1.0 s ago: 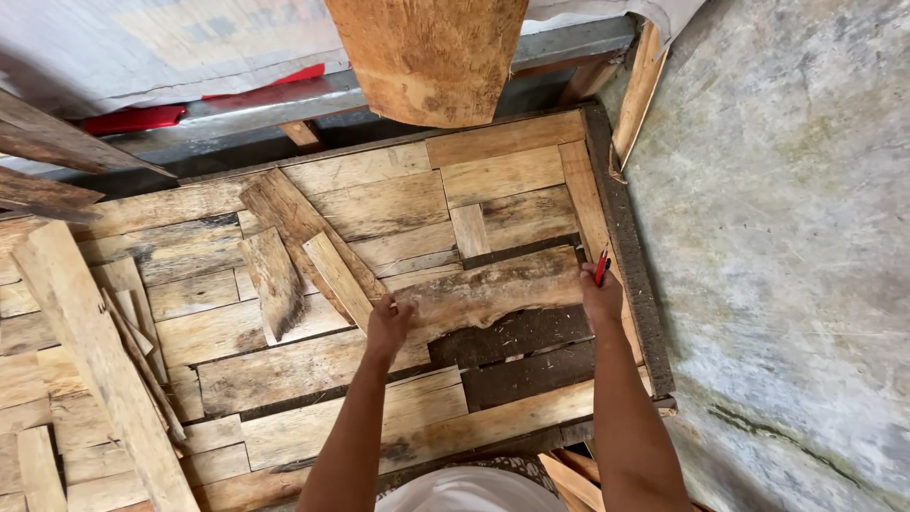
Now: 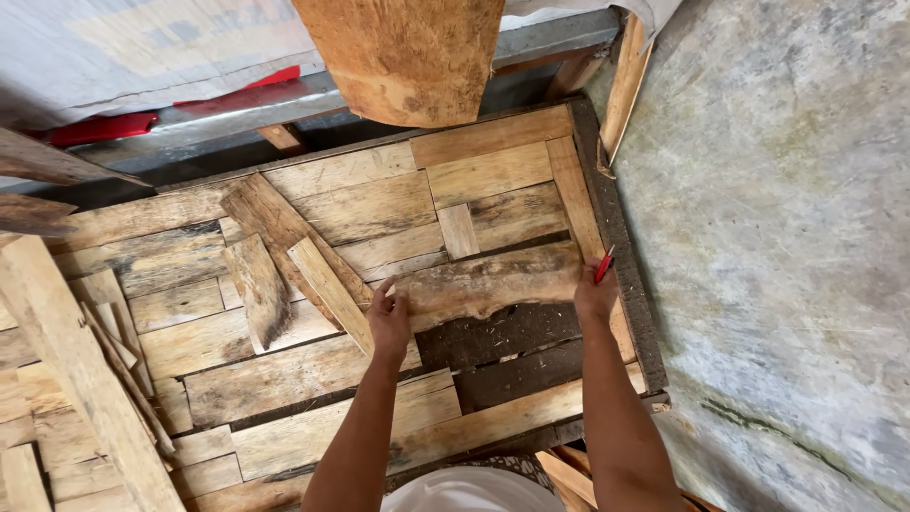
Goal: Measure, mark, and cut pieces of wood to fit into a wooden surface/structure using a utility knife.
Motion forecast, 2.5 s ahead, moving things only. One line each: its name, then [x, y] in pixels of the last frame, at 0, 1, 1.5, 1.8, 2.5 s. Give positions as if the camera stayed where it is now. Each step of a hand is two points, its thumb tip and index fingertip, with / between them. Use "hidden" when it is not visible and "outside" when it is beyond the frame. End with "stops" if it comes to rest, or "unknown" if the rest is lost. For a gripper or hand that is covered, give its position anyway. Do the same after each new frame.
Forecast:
red utility knife: [603, 267] [523, 257] [544, 271] [559, 265] [573, 301]
left hand: [404, 293]/[394, 280] [396, 278]/[393, 272] [486, 352]/[465, 288] [451, 292]/[453, 283] [398, 301]/[394, 294]
right hand: [589, 268]/[587, 260] [505, 267]/[505, 268] [532, 262]/[530, 265] [548, 244]/[544, 253] [553, 286]/[563, 290]

